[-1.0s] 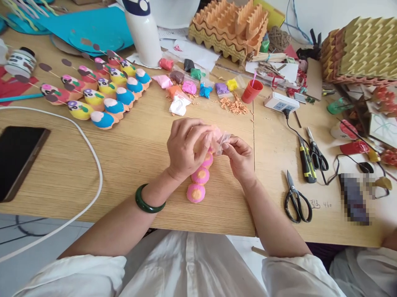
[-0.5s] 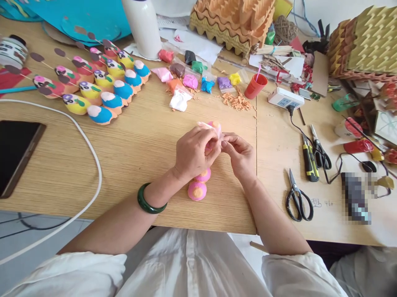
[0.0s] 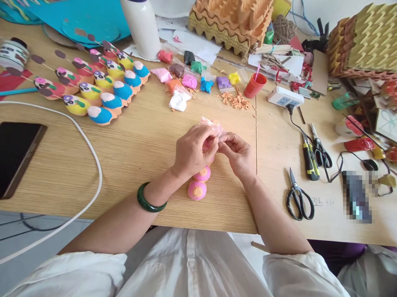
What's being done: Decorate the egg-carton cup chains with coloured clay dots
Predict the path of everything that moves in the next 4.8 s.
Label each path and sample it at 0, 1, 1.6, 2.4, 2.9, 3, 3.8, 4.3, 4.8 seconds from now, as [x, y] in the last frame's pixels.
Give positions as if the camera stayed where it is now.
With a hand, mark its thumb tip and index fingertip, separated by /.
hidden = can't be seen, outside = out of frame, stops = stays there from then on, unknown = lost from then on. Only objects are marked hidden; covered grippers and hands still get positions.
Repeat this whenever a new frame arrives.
small plastic bag of peach clay: [213, 130] [213, 130] [213, 131] [214, 129] [214, 129] [214, 129] [217, 135] [221, 133] [214, 137]
left hand: [216, 138]/[215, 139] [215, 136]/[216, 136] [219, 139]/[215, 141] [219, 138]/[216, 143] [219, 140]/[216, 144] [219, 141]/[216, 145] [215, 140]/[211, 149] [217, 140]/[210, 149] [223, 129]/[214, 134]
right hand: [216, 144]/[219, 143] [218, 142]/[217, 143] [216, 142]/[218, 144] [228, 135]/[226, 140] [221, 139]/[219, 140] [220, 139]/[219, 142] [225, 140]/[226, 143] stops

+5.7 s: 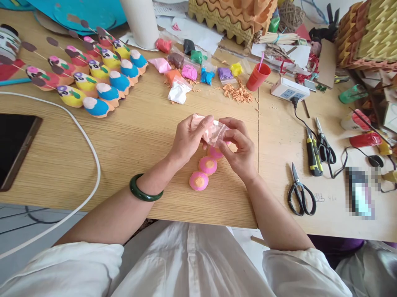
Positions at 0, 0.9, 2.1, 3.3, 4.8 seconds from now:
small plastic bag of peach clay: [210, 130] [210, 137] [208, 134] [201, 130] [212, 140]
left hand: [219, 114]/[208, 129] [209, 111]/[201, 139] [203, 100]/[196, 132] [195, 97]/[190, 129] [214, 122]/[209, 136]
right hand: [216, 141]/[217, 142] [203, 147]/[208, 140] [203, 149]/[208, 152] [233, 124]/[226, 132] [205, 141]/[215, 152]

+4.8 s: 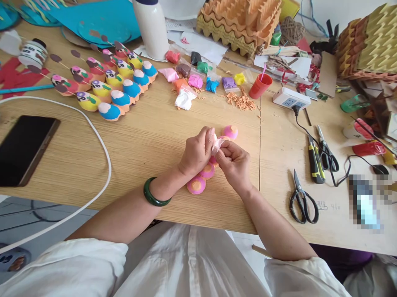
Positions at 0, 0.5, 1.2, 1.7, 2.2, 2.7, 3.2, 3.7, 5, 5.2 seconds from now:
small plastic bag of peach clay: [215, 145] [214, 143] [213, 144] [204, 134] stops
left hand: [217, 128]/[212, 141] [210, 119]/[204, 140] [211, 118]/[205, 141] [195, 102]/[196, 134] [195, 102]/[197, 132] [192, 101]/[195, 130] [190, 101]/[195, 132] [195, 104]/[196, 132] [202, 110]/[195, 132] [203, 111]/[196, 135]
right hand: [208, 146]/[218, 156] [216, 144]/[215, 149] [209, 150]/[213, 158] [236, 128]/[225, 142] [226, 136]/[226, 130] [221, 140]/[223, 129] [234, 128]/[225, 141] [234, 125]/[225, 144] [245, 130]/[241, 142] [244, 135]/[243, 146]

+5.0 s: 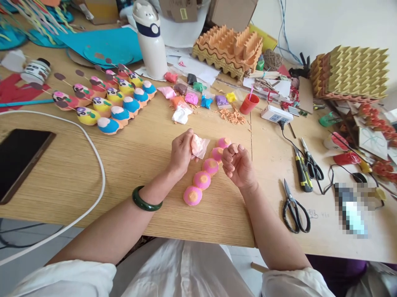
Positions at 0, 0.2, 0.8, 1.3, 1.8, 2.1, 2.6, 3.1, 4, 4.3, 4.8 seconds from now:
small plastic bag of peach clay: [198, 145] [199, 146] [204, 151] [211, 150] [209, 152] [204, 157] [206, 156] [199, 149] [215, 105] [216, 108] [216, 108]
pink egg-carton cup chain: [210, 167] [210, 167] [210, 167] [210, 167] [210, 167] [210, 167] [210, 167] [210, 167] [210, 167] [210, 167] [204, 176]
left hand: [197, 125]/[191, 145] [199, 126]/[192, 147] [200, 129]/[198, 149] [203, 132]/[201, 147] [206, 131]/[208, 135] [220, 148]/[207, 154] [216, 144]/[206, 157] [205, 129]/[194, 145] [219, 90]/[219, 96] [231, 115]/[232, 116] [211, 145]/[213, 137]
right hand: [237, 144]/[234, 154] [236, 148]/[236, 157] [220, 146]/[220, 158] [219, 148]/[226, 162] [213, 154]/[223, 168] [211, 155]/[220, 170] [217, 153]/[222, 168] [248, 137]/[232, 153] [251, 133]/[237, 147] [261, 134]/[253, 140] [252, 133]/[244, 140]

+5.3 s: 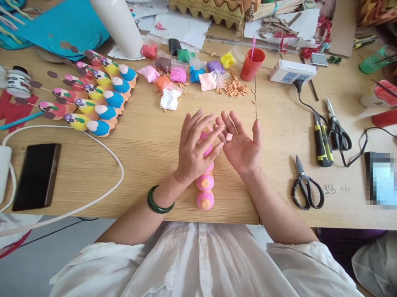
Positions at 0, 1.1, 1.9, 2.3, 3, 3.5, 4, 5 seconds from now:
small lump of peach clay: [229, 137] [217, 135] [216, 138] [215, 133] [211, 131] [216, 135] [219, 134] [224, 130]
left hand: [224, 143]/[226, 128] [216, 137]/[218, 134] [218, 139]/[219, 134] [210, 133]/[211, 134] [208, 132]/[213, 126] [213, 137]/[219, 132] [205, 129]/[209, 128] [207, 128]/[203, 131]
right hand: [261, 112]/[231, 114] [219, 131]/[215, 141] [216, 133]/[215, 144] [218, 131]/[218, 138] [213, 134]/[213, 136] [216, 131]/[216, 146] [219, 136]/[218, 124] [224, 126]/[223, 128]

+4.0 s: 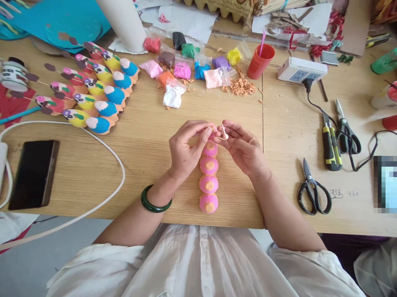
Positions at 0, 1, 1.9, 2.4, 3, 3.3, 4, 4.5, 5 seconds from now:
small lump of peach clay: [225, 134] [231, 131] [229, 131] [229, 133] [210, 128] [213, 126] [210, 126] hidden hidden
left hand: [211, 129]/[215, 128] [213, 128]/[208, 131] [214, 129]/[210, 126] [214, 130]/[214, 121] [207, 127]/[209, 110] [196, 120]/[204, 114] [208, 126]/[211, 123] [209, 128]/[211, 125] [211, 128]/[211, 125]
right hand: [225, 137]/[224, 124] [231, 126]/[229, 128] [229, 128]/[229, 128] [226, 131]/[223, 134] [209, 129]/[208, 128] [213, 126]/[212, 126] [213, 129]/[205, 127] [216, 126]/[213, 127] [219, 129]/[212, 128]

